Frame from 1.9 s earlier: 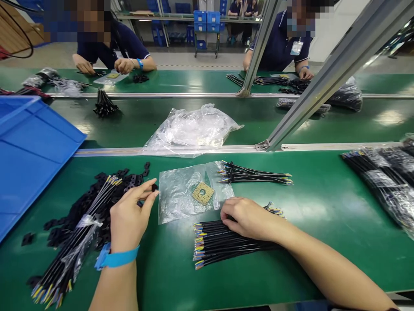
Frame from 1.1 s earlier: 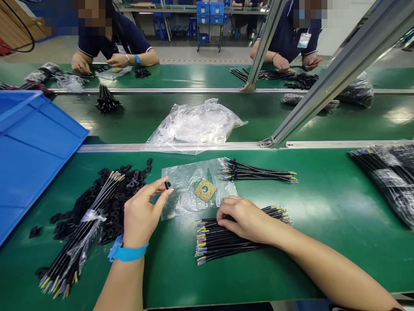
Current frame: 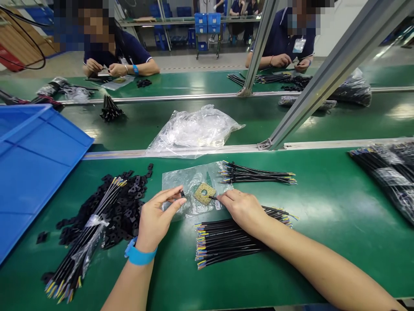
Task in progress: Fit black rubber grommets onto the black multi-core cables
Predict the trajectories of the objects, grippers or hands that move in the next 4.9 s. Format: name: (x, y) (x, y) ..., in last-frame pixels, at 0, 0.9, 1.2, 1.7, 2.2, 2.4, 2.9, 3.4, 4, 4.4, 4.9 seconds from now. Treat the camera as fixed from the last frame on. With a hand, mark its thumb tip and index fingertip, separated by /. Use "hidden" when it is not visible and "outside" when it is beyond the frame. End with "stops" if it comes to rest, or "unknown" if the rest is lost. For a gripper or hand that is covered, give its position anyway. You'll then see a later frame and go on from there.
black rubber grommet: (182, 194) (192, 206) (197, 211) (204, 223) (208, 227) (207, 227) (233, 166) hidden hidden hidden hidden
black multi-core cable: (254, 206) (239, 210) (243, 214) (238, 223) (237, 225) (235, 225) (279, 175) hidden hidden hidden hidden
black rubber grommet: hidden hidden hidden hidden hidden hidden hidden (148, 198) (167, 195) (170, 190) (179, 193)
black multi-core cable: hidden hidden hidden hidden hidden hidden hidden hidden hidden (242, 199) (251, 203)
left hand: (185, 198)/(182, 188) (197, 209)/(195, 199) (203, 215)/(202, 206) (211, 231)/(210, 214) (216, 234)/(216, 217) (215, 237)/(217, 217) (143, 203)/(137, 206) (157, 195)/(154, 198) (175, 196)/(170, 194) (173, 195)/(167, 187) (181, 198)/(177, 190)
right hand: (226, 200)/(219, 200) (228, 211)/(212, 206) (228, 222)/(213, 216) (215, 222)/(213, 222) (210, 226)/(213, 232) (210, 226)/(211, 231) (250, 169)/(244, 167) (235, 187)/(232, 187) (226, 225)/(223, 226) (225, 201)/(219, 202) (228, 199)/(226, 204)

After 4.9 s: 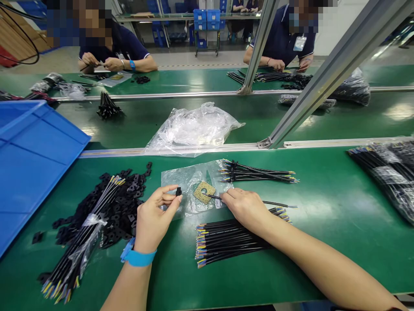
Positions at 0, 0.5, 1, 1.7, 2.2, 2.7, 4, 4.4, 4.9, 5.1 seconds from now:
black rubber grommet: (179, 191) (189, 196) (198, 201) (204, 222) (208, 226) (219, 203) hidden hidden hidden hidden
black multi-core cable: (251, 201) (240, 206) (244, 210) (240, 225) (239, 228) (249, 201) hidden hidden hidden hidden
black rubber grommet: hidden hidden hidden hidden hidden hidden hidden (158, 208) (170, 206) (169, 205)
left hand: (180, 196)/(176, 188) (189, 202)/(188, 191) (198, 207)/(197, 194) (210, 228)/(206, 217) (217, 233)/(215, 221) (144, 189)/(139, 182) (171, 253)/(181, 244) (156, 217)/(159, 207) (169, 211)/(169, 205) (169, 210)/(169, 204)
right hand: (228, 198)/(225, 203) (224, 205)/(208, 199) (224, 208)/(211, 201) (216, 223)/(212, 222) (214, 226)/(217, 235) (226, 204)/(223, 202) (222, 233)/(228, 238) (227, 229)/(225, 235) (220, 217)/(216, 214) (220, 237)/(219, 235)

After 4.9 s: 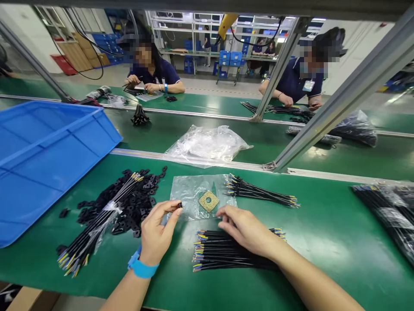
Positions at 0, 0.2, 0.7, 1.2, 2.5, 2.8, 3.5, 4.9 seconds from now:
black rubber grommet: (179, 205) (179, 204) (186, 207) (185, 206) hidden (188, 200) (195, 207) (209, 232)
black multi-core cable: hidden hidden hidden hidden (247, 211) (246, 212) (239, 219) (237, 237)
right hand: (220, 224)/(217, 221) (218, 244)/(217, 242) (218, 240)/(217, 241) (218, 239)/(218, 240) (226, 208)/(224, 209) (227, 209)/(221, 206) (225, 215)/(212, 210) (213, 231)/(211, 238)

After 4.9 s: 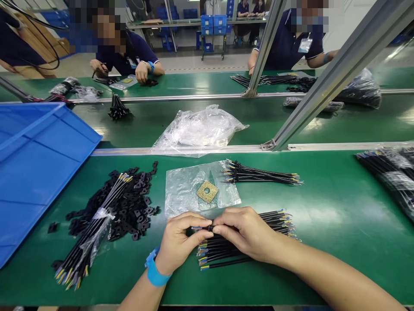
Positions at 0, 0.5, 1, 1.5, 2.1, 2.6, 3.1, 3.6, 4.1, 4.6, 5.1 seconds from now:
black rubber grommet: (209, 228) (224, 199) (237, 163) hidden hidden hidden hidden hidden hidden hidden hidden
black multi-core cable: (241, 229) (260, 200) (266, 170) hidden hidden hidden hidden hidden hidden hidden hidden
black rubber grommet: hidden hidden (159, 208) (167, 215) (173, 201) (177, 199) (183, 203) (188, 210) (191, 209) (202, 227) (206, 235)
black multi-core cable: hidden hidden hidden hidden hidden (250, 199) (242, 206) (238, 213) (243, 216) (240, 229) (240, 234)
left hand: (214, 231)/(212, 226) (147, 208)/(147, 201) (156, 210)/(156, 207) (165, 220)/(167, 215) (171, 211)/(171, 195) (177, 205)/(175, 193) (181, 207)/(182, 196) (185, 214)/(190, 203) (189, 212)/(194, 204) (206, 231)/(207, 219) (211, 241)/(212, 225)
right hand: (214, 227)/(212, 233) (233, 200)/(227, 199) (250, 168)/(243, 161) (228, 219)/(228, 222) (225, 217)/(224, 218) (229, 198)/(223, 201) (226, 204)/(214, 201) (224, 213)/(210, 209) (230, 219)/(215, 211) (218, 227)/(211, 224) (212, 231)/(213, 242)

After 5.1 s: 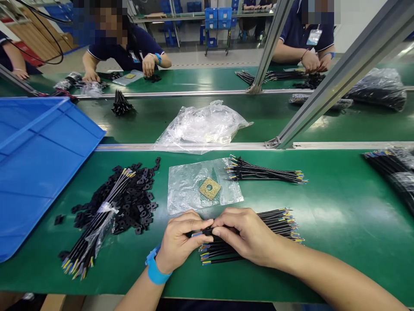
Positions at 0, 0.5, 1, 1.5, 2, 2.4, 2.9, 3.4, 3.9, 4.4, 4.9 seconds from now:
black rubber grommet: (208, 231) (208, 229) (239, 165) hidden hidden hidden hidden hidden hidden hidden hidden
black multi-core cable: (242, 232) (241, 230) (277, 169) (267, 171) hidden hidden hidden hidden hidden hidden hidden
black rubber grommet: hidden hidden hidden hidden (166, 207) (173, 200) (179, 202) (184, 206) (188, 211) (199, 217) (206, 225)
black multi-core cable: hidden hidden hidden hidden hidden (247, 212) (255, 200) (245, 207) (240, 213) (244, 223) (243, 227)
left hand: (213, 237)/(214, 221) (214, 238)/(215, 217) (149, 205)/(147, 200) (161, 219)/(165, 207) (165, 212)/(165, 205) (173, 204)/(172, 198) (179, 206)/(178, 201) (183, 209)/(183, 203) (189, 215)/(188, 208) (200, 220)/(198, 214) (204, 227)/(204, 222)
right hand: (215, 228)/(215, 238) (213, 228)/(215, 235) (257, 171)/(246, 168) (248, 172)/(245, 167) (227, 228)/(225, 224) (230, 213)/(228, 217) (232, 197)/(227, 197) (227, 204)/(213, 200) (226, 213)/(210, 209) (223, 224)/(209, 218) (212, 225)/(210, 226)

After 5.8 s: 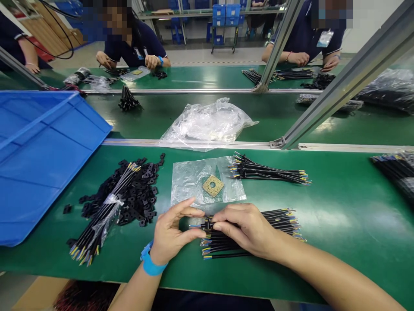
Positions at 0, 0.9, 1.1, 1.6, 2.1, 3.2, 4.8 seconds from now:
black rubber grommet: (207, 225) (213, 234) (224, 204) (244, 158) hidden hidden hidden
black multi-core cable: (242, 226) (248, 232) (262, 208) (280, 165) hidden hidden hidden
left hand: (206, 233)/(199, 202) (208, 241)/(209, 231) (154, 223)/(155, 216) (145, 226)/(139, 219) unknown
right hand: (215, 226)/(211, 226) (218, 232)/(221, 244) (234, 207)/(226, 208) (264, 164)/(255, 161) (237, 209)/(235, 208) (226, 217)/(226, 219) unknown

